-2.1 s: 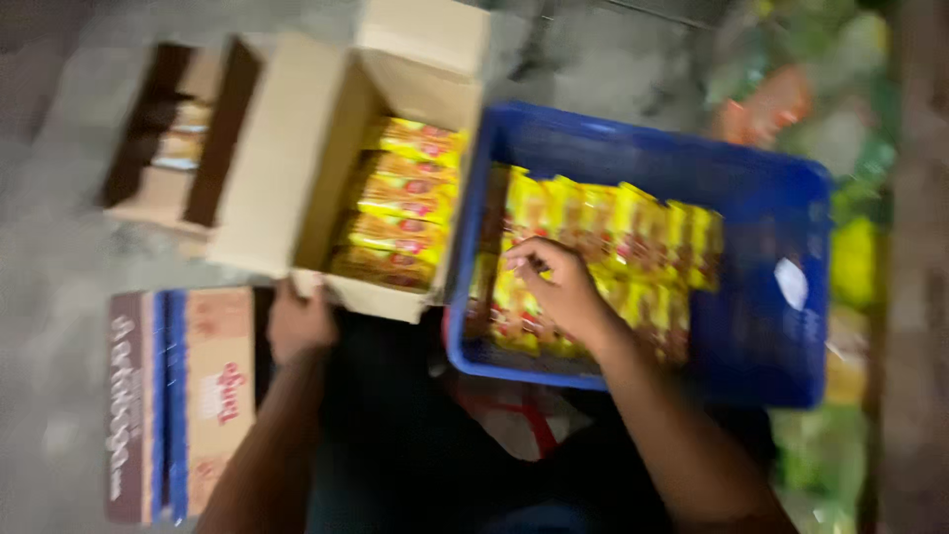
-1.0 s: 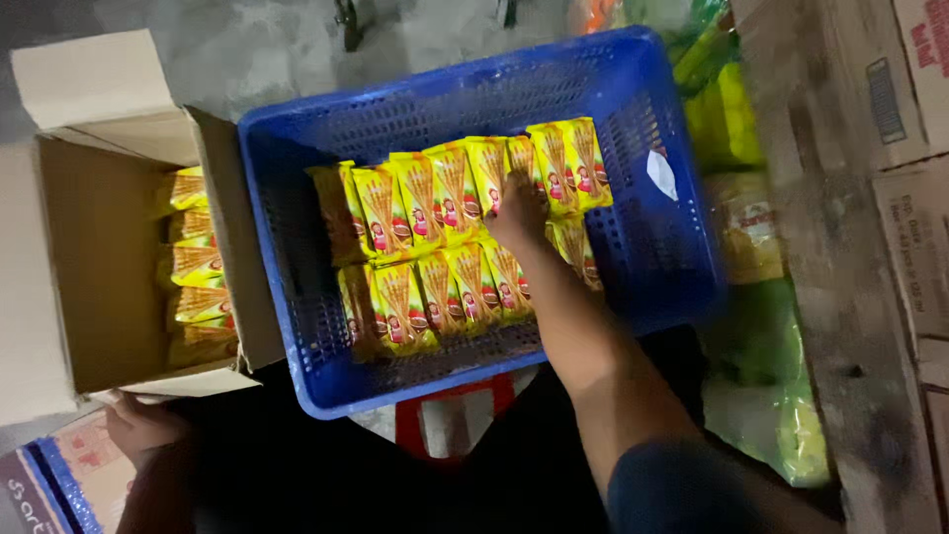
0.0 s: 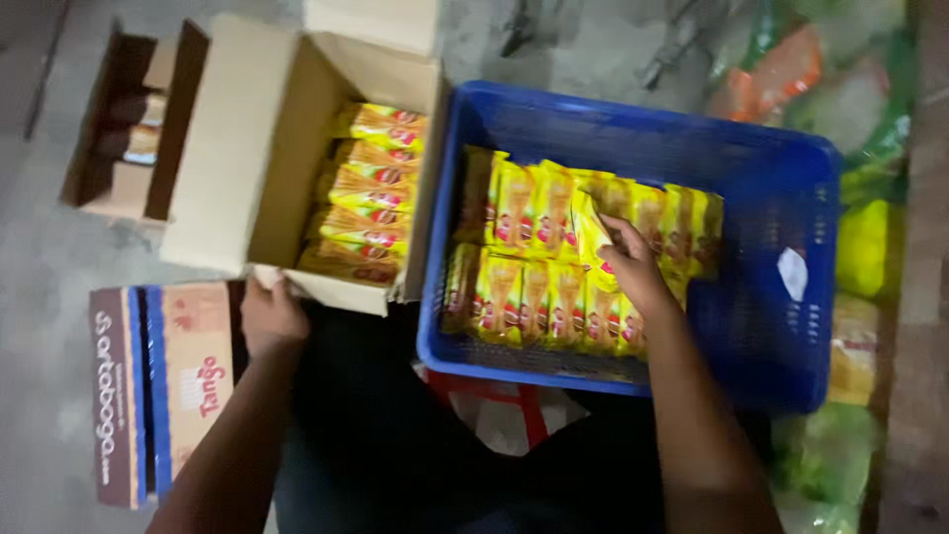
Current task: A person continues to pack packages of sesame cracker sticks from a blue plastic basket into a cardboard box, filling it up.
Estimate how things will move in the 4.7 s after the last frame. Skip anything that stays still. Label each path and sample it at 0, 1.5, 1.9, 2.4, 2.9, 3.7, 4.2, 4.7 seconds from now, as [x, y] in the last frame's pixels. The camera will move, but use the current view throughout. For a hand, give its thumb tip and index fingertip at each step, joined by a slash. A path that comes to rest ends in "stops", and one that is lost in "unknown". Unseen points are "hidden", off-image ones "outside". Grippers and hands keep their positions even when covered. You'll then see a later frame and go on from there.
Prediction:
yellow cracker stick packet: [590, 234] [384, 166] [388, 165] [369, 158] stops
yellow cracker stick packet: [555, 208] [555, 208] [555, 208] [555, 208] [555, 208] [587, 232] [591, 237] [462, 115]
left hand: [277, 283]/[268, 280] [305, 279]/[289, 292] [307, 280]/[287, 291] [295, 279]/[277, 281] [272, 276]/[266, 279] [453, 277]/[445, 286] [213, 190]/[191, 183] [283, 186]/[267, 169]
right hand: [600, 259]/[599, 225] [321, 224]/[337, 183] [340, 209]/[342, 174] [417, 193]/[399, 191] [564, 274]/[560, 268] [564, 267]/[601, 250] [579, 255]/[598, 233] [471, 167]/[462, 106]

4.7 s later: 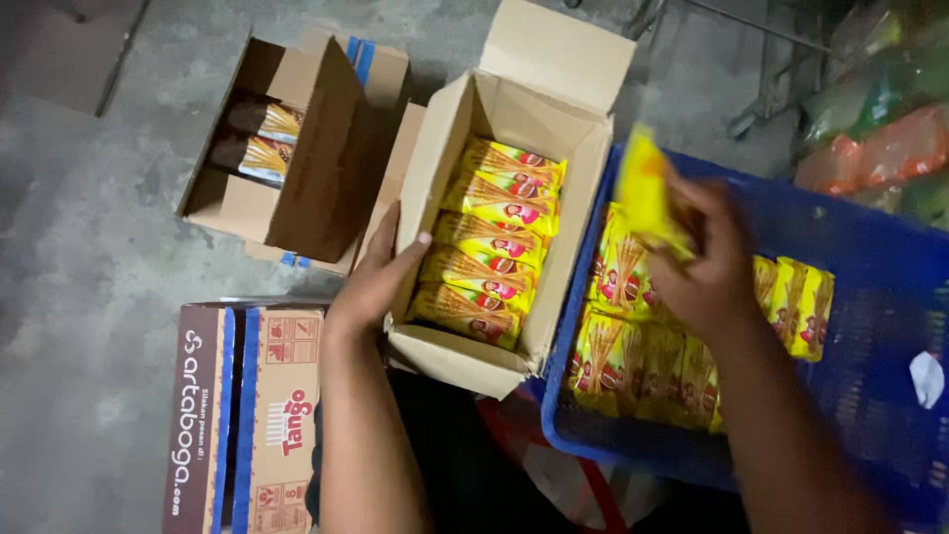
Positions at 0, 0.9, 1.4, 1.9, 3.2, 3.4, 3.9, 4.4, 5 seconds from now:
open cardboard box: [497, 230] [495, 225] [497, 221] [504, 219] [478, 216] [474, 212] [489, 228] [503, 214] [507, 217]
yellow cracker stick packet: [647, 193] [502, 154] [519, 165] stops
yellow cracker stick packet: [664, 267] [664, 267] [664, 267] [664, 267] [656, 296] [665, 311] [672, 282] [451, 274] [451, 296]
left hand: [433, 239]/[401, 210] [422, 236]/[396, 209] [422, 235]/[398, 207] [426, 223]/[396, 203] [391, 238]/[381, 253] [390, 232]/[380, 247] [399, 219]/[397, 208] [398, 221]/[403, 198] [398, 216]/[407, 194]
right hand: [648, 249]/[665, 190] [512, 198]/[485, 152] [466, 197]/[480, 165] [507, 211]/[494, 192] [665, 345]/[666, 341] [686, 334]/[695, 321] [662, 315]/[679, 285] [480, 321]/[450, 269] [473, 320]/[432, 301]

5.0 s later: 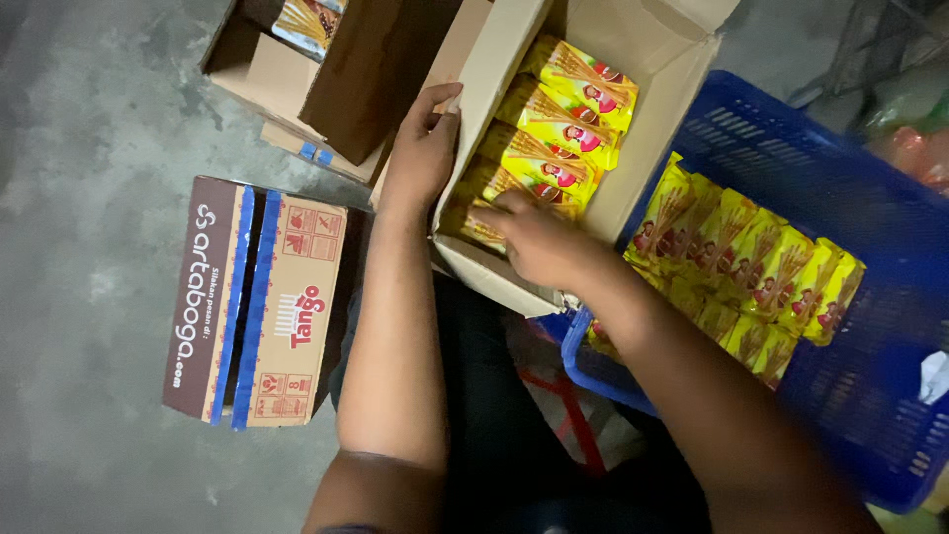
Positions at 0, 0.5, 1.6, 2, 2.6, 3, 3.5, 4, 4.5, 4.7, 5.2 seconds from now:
open cardboard box: [571, 141] [568, 141] [547, 141] [550, 132] [544, 132] [537, 138] [565, 138] [573, 137] [573, 139] [575, 135] [559, 138]
yellow cracker stick packet: [716, 219] [716, 219] [716, 219] [716, 219] [711, 245] [745, 224] [511, 189] [536, 181] [539, 178] [540, 177] [511, 193]
left hand: [453, 117]/[467, 94] [448, 122]/[465, 96] [470, 137]/[487, 119] [487, 146]/[494, 123] [474, 142]/[485, 120] [438, 118]/[450, 104] [448, 121]/[457, 95] [457, 121]/[465, 98] [456, 118]/[465, 97] [455, 121]/[463, 98] [452, 124]/[465, 106]
right hand: [512, 247]/[470, 221] [472, 240]/[456, 220] [676, 270]/[674, 256] [651, 268]/[651, 251] [665, 284]/[708, 259] [716, 297]/[774, 232] [541, 237]/[517, 189] [497, 229]/[495, 180] [470, 235]/[494, 185] [478, 235]/[496, 182] [566, 267]/[546, 246]

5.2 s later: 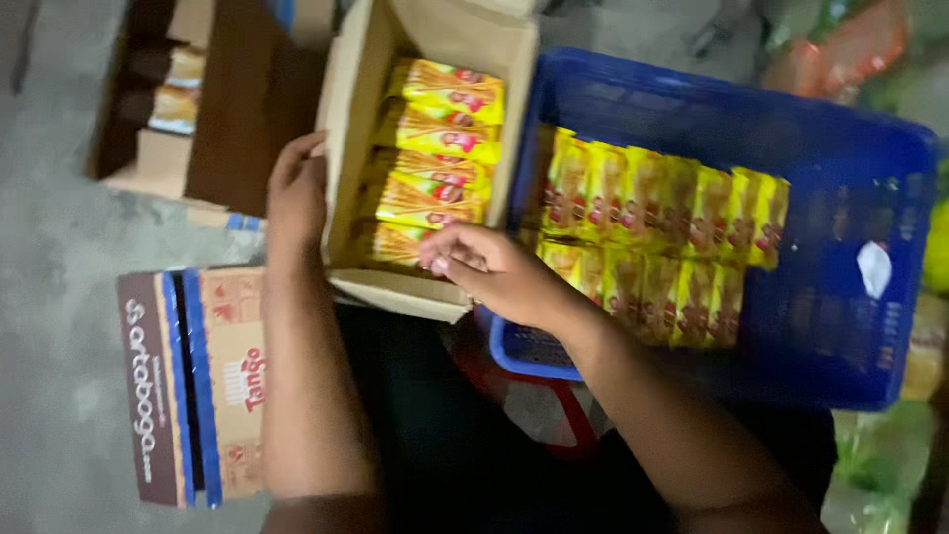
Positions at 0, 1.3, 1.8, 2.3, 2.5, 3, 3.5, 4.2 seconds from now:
open cardboard box: [430, 148] hidden hidden hidden [363, 152] [421, 157] [403, 146] [412, 148]
yellow cracker stick packet: [768, 221] [760, 220] [737, 226] [743, 207] [708, 215] [440, 193] [395, 155] [415, 174]
right hand: [444, 267]/[422, 252] [730, 262]/[771, 253] [724, 258]/[745, 260] [731, 248]/[772, 207] [713, 259]/[742, 212] [477, 250]/[445, 197] [416, 195]/[382, 159] [380, 228]/[372, 183]

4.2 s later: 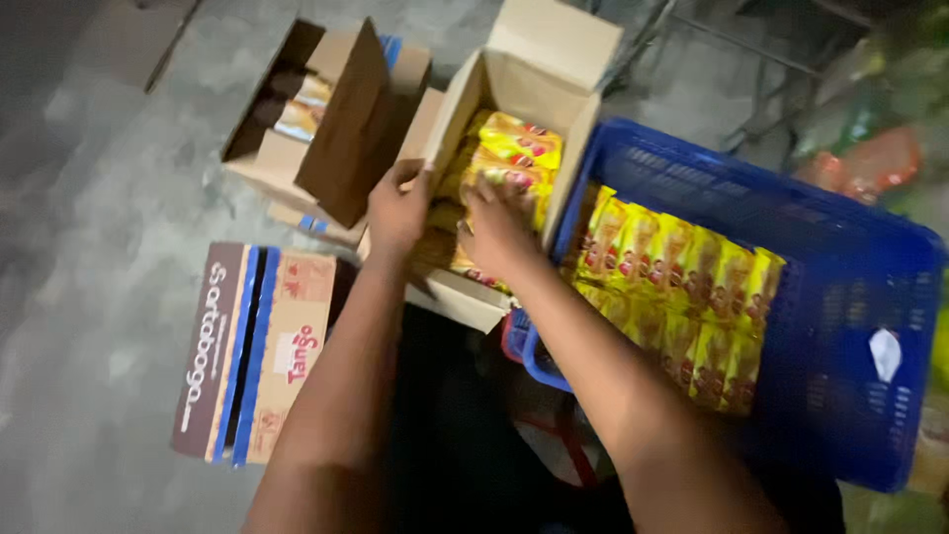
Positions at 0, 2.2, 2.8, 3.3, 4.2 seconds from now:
yellow cracker stick packet: [761, 289] [771, 357] [746, 324] [544, 173] [509, 171]
right hand: [463, 236]/[463, 199] [787, 365]/[782, 356] [779, 340]/[784, 300] [570, 201]/[571, 158] [473, 197]/[490, 155]

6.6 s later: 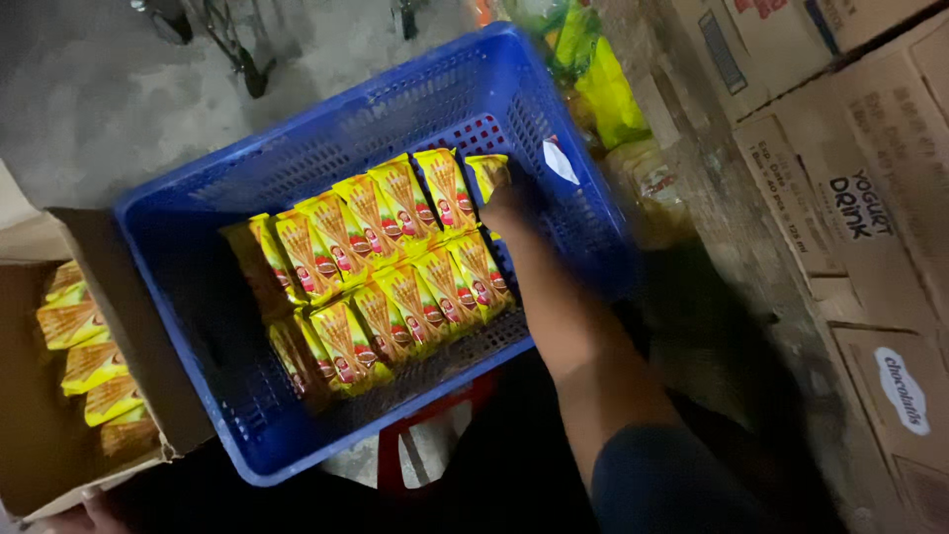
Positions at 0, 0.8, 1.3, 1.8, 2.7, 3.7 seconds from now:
open cardboard box: hidden [87, 354] [43, 367] [37, 374] [71, 359] [94, 357]
yellow cracker stick packet: [489, 181] [213, 364] [97, 463] [131, 448] [124, 443] [124, 443]
right hand: [484, 209]/[492, 182] [227, 382]/[202, 348] [121, 469]/[85, 471] [111, 462]/[107, 462] [72, 501]/[54, 501] [486, 252]/[503, 255]

